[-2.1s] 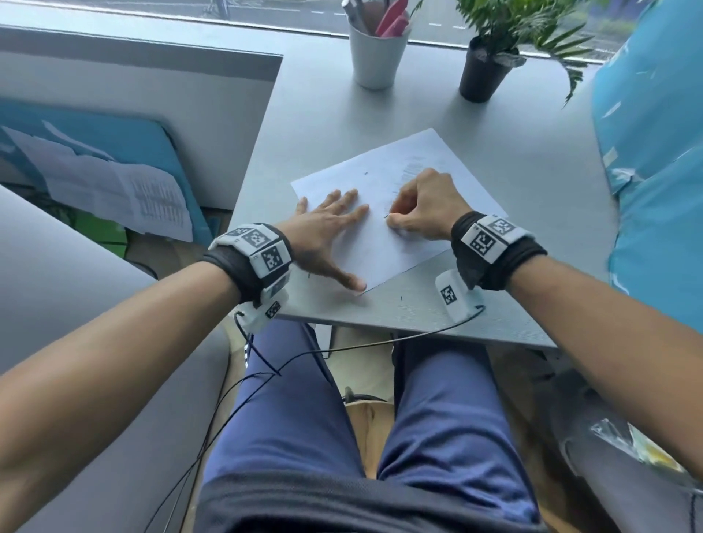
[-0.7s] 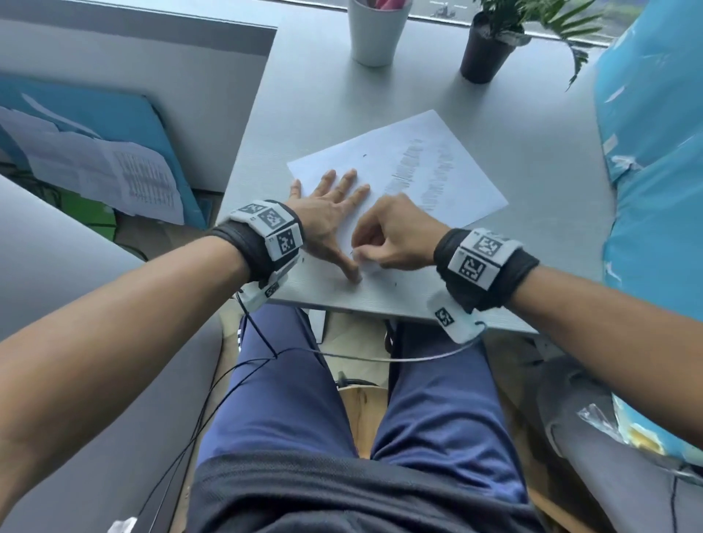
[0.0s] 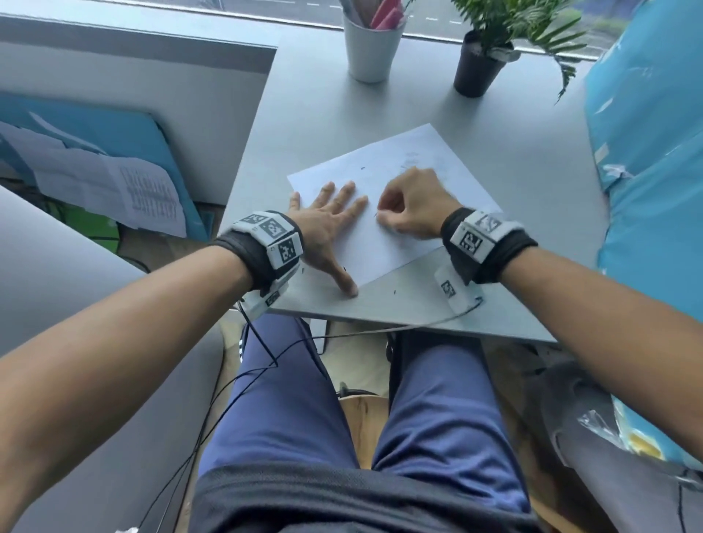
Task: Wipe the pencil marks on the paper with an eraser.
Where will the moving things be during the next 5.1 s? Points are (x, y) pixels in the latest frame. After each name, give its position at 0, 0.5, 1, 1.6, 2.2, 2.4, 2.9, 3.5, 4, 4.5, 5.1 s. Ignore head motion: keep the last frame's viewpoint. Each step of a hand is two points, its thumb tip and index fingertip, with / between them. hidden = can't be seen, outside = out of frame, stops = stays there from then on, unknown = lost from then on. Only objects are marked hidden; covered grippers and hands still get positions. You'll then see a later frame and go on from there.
white paper sheet with pencil marks: (391, 202) (394, 201) (388, 190) (398, 200) stops
small white eraser: (379, 215) (422, 201) (422, 206) (392, 188) hidden hidden hidden hidden hidden hidden (406, 185)
left hand: (356, 296)/(364, 195) (350, 285)/(367, 196) (381, 296)/(411, 257) (378, 241)/(388, 164) (378, 242)/(388, 161) (377, 241)/(391, 160) (374, 245)/(394, 161) (373, 247)/(396, 161) stops
right hand: (379, 217)/(378, 218) (427, 201)/(425, 202) (426, 206)/(425, 204) (399, 188)/(396, 189) (386, 196)/(384, 200) (401, 174)/(402, 174) (399, 176)/(399, 182) (396, 179)/(396, 181) (401, 180)/(402, 185) (387, 218)/(390, 220) (410, 180)/(411, 186)

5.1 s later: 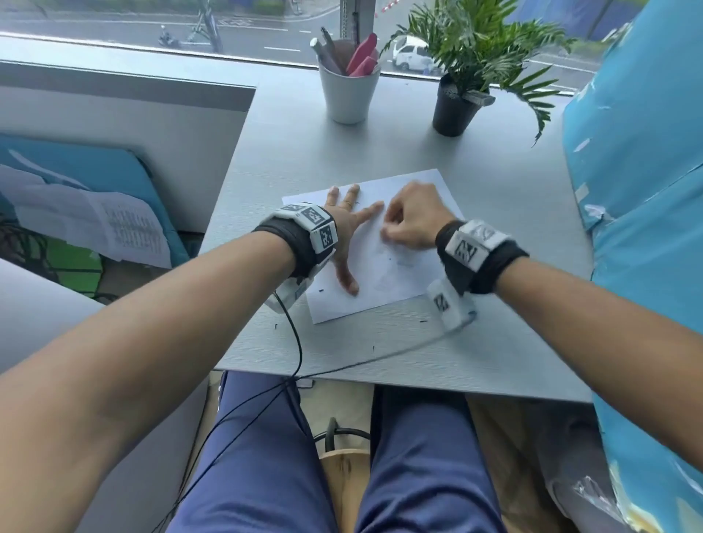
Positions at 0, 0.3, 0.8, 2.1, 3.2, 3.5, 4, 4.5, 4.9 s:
white paper sheet with pencil marks: (378, 244) (378, 243) (380, 244) (378, 243) (392, 233) (398, 242) (391, 244) (396, 243) (388, 242)
small white eraser: (383, 232) (393, 220) (364, 271) (401, 214) hidden hidden (384, 239) hidden hidden
left hand: (352, 295)/(377, 201) (353, 296)/(377, 201) (353, 296)/(378, 200) (353, 295)/(380, 202) (393, 276)/(356, 238) (402, 328)/(405, 292) (347, 298)/(371, 228) (346, 310)/(371, 220) (352, 311)/(370, 221)
right hand: (387, 228)/(390, 232) (395, 220)/(398, 221) (369, 271)/(370, 271) (404, 217)/(409, 218) (414, 235)/(422, 229) (397, 227)/(403, 222) (386, 241)/(385, 236) (358, 268)/(354, 264) (374, 244)/(371, 242)

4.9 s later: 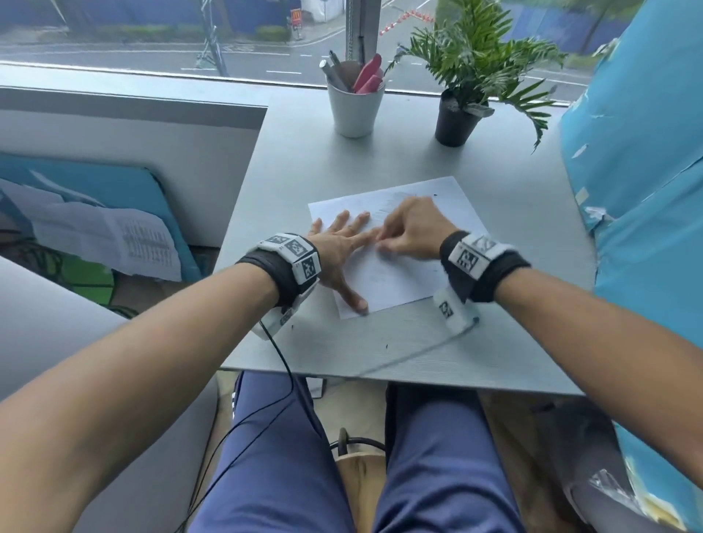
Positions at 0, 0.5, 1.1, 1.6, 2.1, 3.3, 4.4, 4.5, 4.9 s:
small white eraser: hidden hidden (379, 260) (387, 250) (396, 239) (385, 271) (411, 235) (413, 232) (421, 226)
left hand: (365, 313)/(379, 226) (368, 314)/(380, 226) (369, 314)/(380, 226) (371, 314)/(381, 221) (370, 315)/(387, 220) (368, 320)/(398, 225) stops
right hand: (384, 247)/(381, 245) (377, 278)/(376, 281) (384, 262)/(385, 262) (394, 255)/(398, 256) (398, 242)/(403, 243) (394, 275)/(399, 276) (401, 263)/(404, 262) (416, 233)/(421, 233) (422, 227)/(427, 227)

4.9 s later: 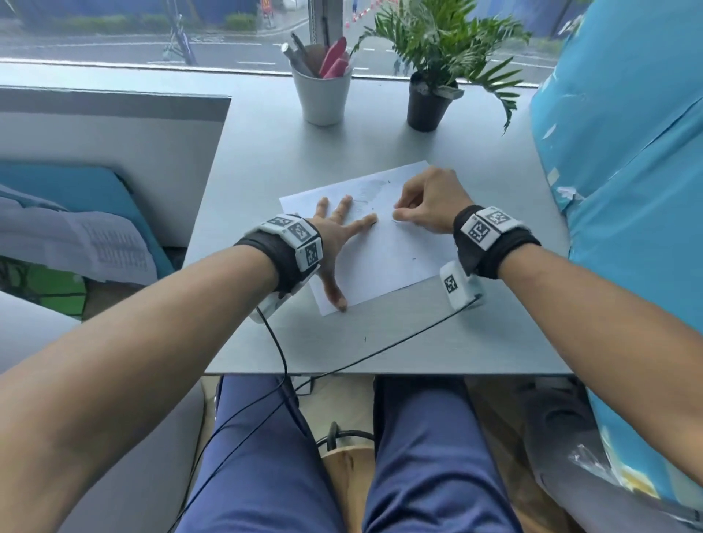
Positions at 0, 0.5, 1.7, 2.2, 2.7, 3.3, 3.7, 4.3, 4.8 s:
small white eraser: (394, 214) (430, 231) (431, 232) (403, 214) (412, 204) (398, 224) (389, 238) (335, 252) (341, 239)
left hand: (341, 313)/(374, 216) (360, 284)/(351, 212) (337, 244)/(304, 192) (393, 282)/(392, 202) (391, 286)/(392, 204) (315, 246)/(286, 192) (341, 303)/(334, 211) stops
right hand: (396, 216)/(401, 215) (430, 235)/(435, 232) (432, 237)/(434, 235) (407, 217)/(407, 214) (413, 210)/(413, 209) (435, 226)/(427, 227) (393, 239)/(392, 239) (341, 252)/(346, 258) (340, 246)/(347, 250)

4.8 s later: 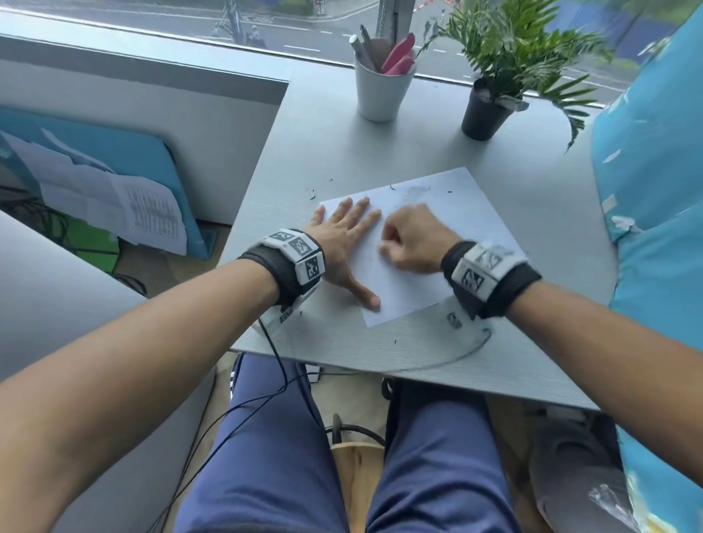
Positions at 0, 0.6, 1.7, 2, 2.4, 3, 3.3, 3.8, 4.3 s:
small white eraser: (384, 238) (393, 223) (370, 258) (378, 238) (368, 265) (382, 223) (384, 218) hidden hidden
right hand: (383, 245)/(388, 250) (395, 221)/(398, 226) (376, 256)/(381, 262) (384, 237)/(389, 242) (376, 265)/(382, 271) (385, 222)/(390, 226) (387, 220)/(389, 221) (376, 253)/(381, 259) (374, 251)/(380, 257)

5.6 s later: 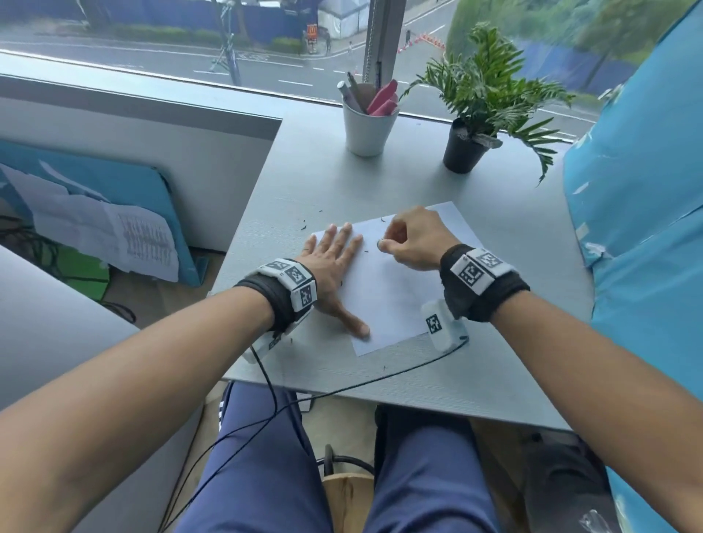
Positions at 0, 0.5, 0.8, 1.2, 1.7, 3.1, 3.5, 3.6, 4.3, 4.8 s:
white paper sheet with pencil marks: (403, 275) (410, 277) (409, 277) (412, 282) (410, 272) (390, 245) (389, 247) (384, 249) stops
small white eraser: (380, 244) hidden hidden hidden hidden (430, 264) (430, 264) (432, 265) (422, 264) (411, 280)
left hand: (367, 335)/(361, 234) (365, 321)/(367, 247) (389, 351)/(409, 296) (381, 324)/(387, 261) (363, 292)/(347, 236) (378, 282)/(392, 257) (355, 284)/(344, 245) (378, 280)/(388, 243) (379, 315)/(420, 241) (376, 317)/(420, 241)
right hand: (382, 245)/(388, 251) (423, 285)/(425, 285) (426, 291)/(427, 288) (429, 290)/(429, 290) (432, 273)/(432, 272) (433, 260)/(433, 261) (434, 260)/(432, 261) (434, 263)/(432, 264) (424, 262)/(426, 264) (416, 275)/(418, 277)

